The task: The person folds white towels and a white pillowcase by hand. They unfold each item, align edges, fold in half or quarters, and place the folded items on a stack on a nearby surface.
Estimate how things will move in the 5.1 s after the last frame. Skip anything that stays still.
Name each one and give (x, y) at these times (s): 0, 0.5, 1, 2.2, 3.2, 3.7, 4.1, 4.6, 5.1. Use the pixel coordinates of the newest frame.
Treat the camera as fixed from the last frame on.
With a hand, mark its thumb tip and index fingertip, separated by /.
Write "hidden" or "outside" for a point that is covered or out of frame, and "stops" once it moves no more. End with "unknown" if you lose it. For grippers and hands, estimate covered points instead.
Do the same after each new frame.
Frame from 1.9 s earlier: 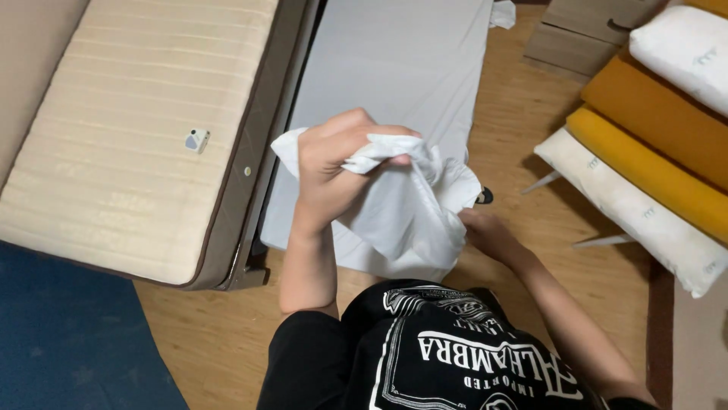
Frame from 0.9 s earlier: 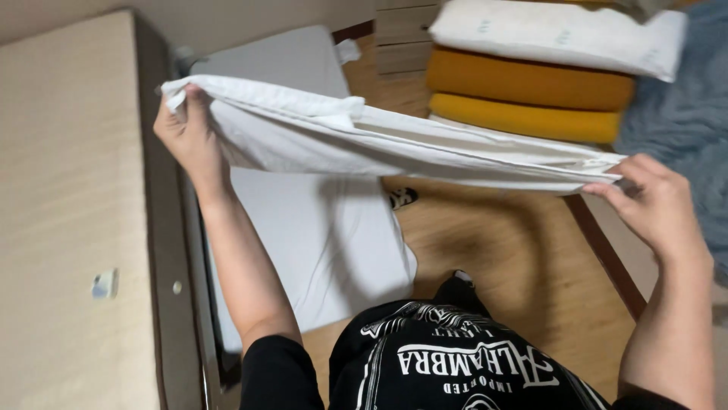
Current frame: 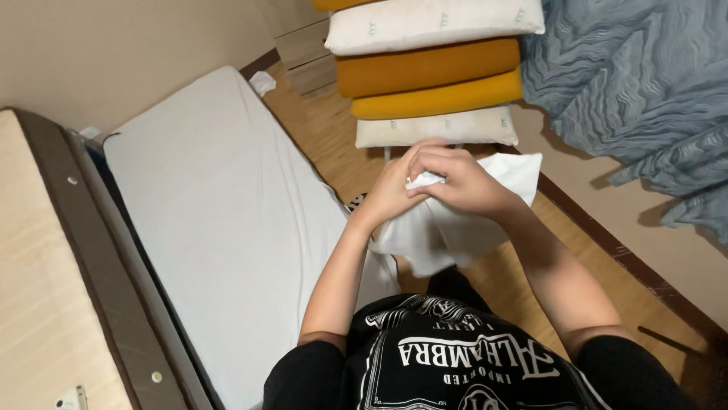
white pillowcase: (446, 223) (393, 223) (252, 229) (313, 162) (616, 218) (726, 280) outside (704, 273) (572, 203)
left hand: (442, 197)/(433, 147) (393, 183)/(384, 179) (207, 223)/(201, 217) (254, 202)/(248, 191) (577, 164)/(586, 159) outside outside (705, 163)/(714, 163) (521, 142)/(540, 128)
right hand: (411, 194)/(415, 183) (399, 214)/(387, 172) (334, 134)/(337, 132) (354, 113)/(352, 101) outside outside outside outside outside

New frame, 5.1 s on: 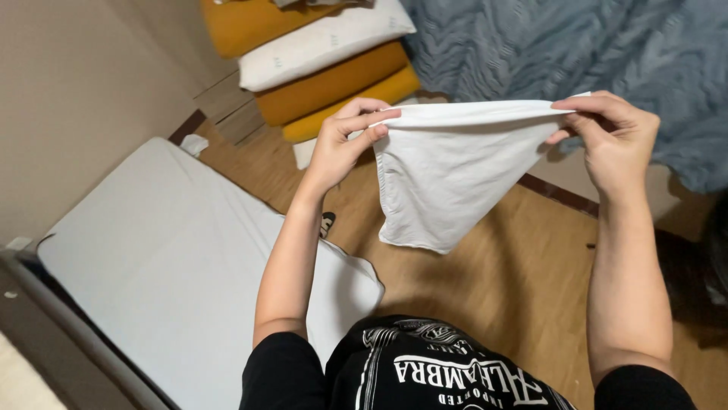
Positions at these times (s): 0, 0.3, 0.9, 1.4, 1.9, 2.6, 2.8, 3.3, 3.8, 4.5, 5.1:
white pillowcase: (449, 165) (372, 167) (244, 196) (202, 219) (184, 234) (232, 278) (237, 280) (244, 269) (248, 275) (223, 304) (226, 302)
left hand: (385, 128)/(397, 112) (299, 135)/(308, 122) (153, 204)/(168, 192) (147, 251)/(131, 239) (116, 270)/(105, 263) (203, 280)/(196, 273) (212, 281)/(201, 274) (234, 280)/(203, 271) (238, 277)/(208, 274) (148, 339)/(130, 340) (141, 320)/(133, 313)
right hand: (563, 109)/(559, 105) (459, 83)/(456, 83) (286, 99)/(283, 98) (226, 126)/(217, 116) (177, 137)/(172, 129) (216, 261)/(213, 259) (222, 271)/(215, 266) (229, 254)/(236, 261) (235, 270)/(224, 267) (246, 224)/(248, 214) (226, 283)/(215, 287)

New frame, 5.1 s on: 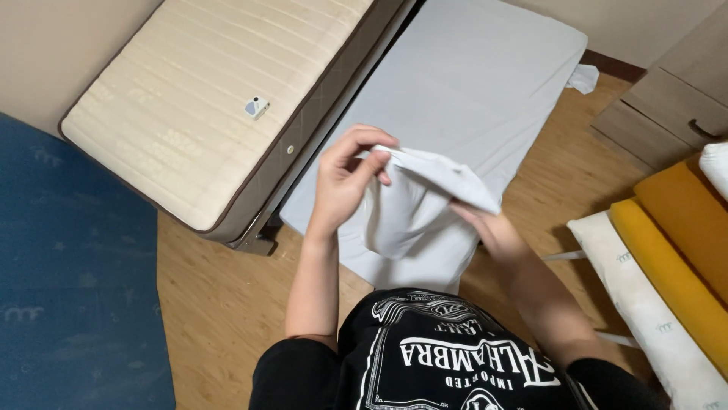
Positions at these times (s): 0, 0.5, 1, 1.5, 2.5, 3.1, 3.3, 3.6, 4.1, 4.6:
white pillowcase: (415, 194) (455, 106) (466, 191) (459, 167) (476, 169) (458, 168) (454, 165) (455, 171) (474, 150) (459, 160)
left hand: (385, 148)/(390, 140) (367, 106)/(362, 80) (390, 172)/(415, 169) (411, 177)/(411, 163) (406, 168)/(404, 133) (378, 150)/(379, 142) (385, 164)/(378, 134) (411, 186)/(407, 162) (411, 164)/(409, 142) (409, 173)/(381, 114)
right hand: (433, 172)/(427, 160) (531, 125)/(533, 142) (523, 171)/(516, 174) (515, 153)/(523, 138) (547, 147)/(553, 117) (540, 135)/(546, 119) (532, 156)/(541, 124) (510, 175)/(529, 131) (548, 144)/(564, 146) (532, 154)/(548, 111)

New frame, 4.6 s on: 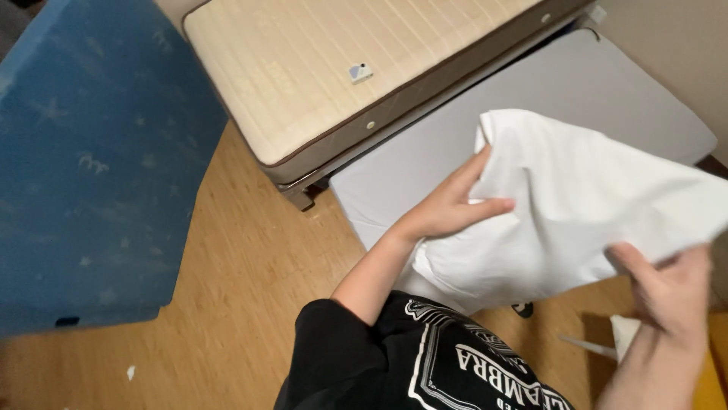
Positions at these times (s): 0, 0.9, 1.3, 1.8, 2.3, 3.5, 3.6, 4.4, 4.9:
white pillowcase: (557, 214) (511, 226) (514, 241) (544, 258) (528, 248) (520, 231) (527, 228) (520, 212) (527, 230)
left hand: (512, 205)/(507, 137) (475, 192)/(470, 170) (476, 223)/(478, 179) (469, 210)/(472, 202) (471, 217)/(471, 181) (515, 230)/(495, 213) (516, 228)/(492, 213) (486, 203)/(523, 219) (516, 235)/(519, 227)
right hand: (631, 241)/(669, 208) (583, 235)/(579, 230) (579, 247)/(587, 247) (627, 262)/(622, 259) (570, 263)/(608, 236) (575, 249)/(574, 228) (600, 250)/(596, 228) (511, 260)/(520, 242) (544, 247)/(551, 219)

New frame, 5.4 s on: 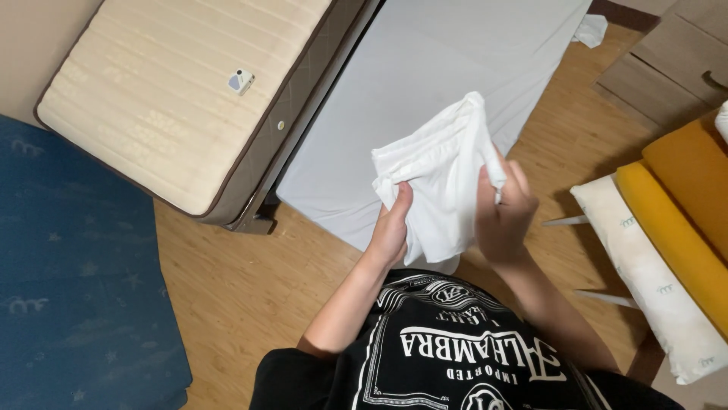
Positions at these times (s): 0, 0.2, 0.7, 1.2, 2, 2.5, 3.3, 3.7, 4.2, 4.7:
white pillowcase: (441, 177) (445, 166) (423, 156) (407, 152) (413, 179) (436, 193) (426, 205) (420, 197) (418, 189) (416, 185)
left hand: (410, 176)/(416, 162) (432, 192)/(430, 172) (376, 158)/(422, 148) (340, 150)/(377, 132) (383, 159)/(433, 162) (367, 166)/(420, 171) (386, 211)/(379, 183) (383, 205)/(375, 179) (379, 199)/(375, 175) (378, 193)/(370, 170)
right hand: (483, 171)/(483, 148) (454, 181)/(448, 153) (418, 233)/(413, 203) (435, 205)/(435, 189) (400, 244)/(395, 215) (477, 130)/(483, 103) (451, 207)/(464, 194) (454, 202)/(466, 195) (449, 195)/(459, 190) (443, 184)/(459, 190)

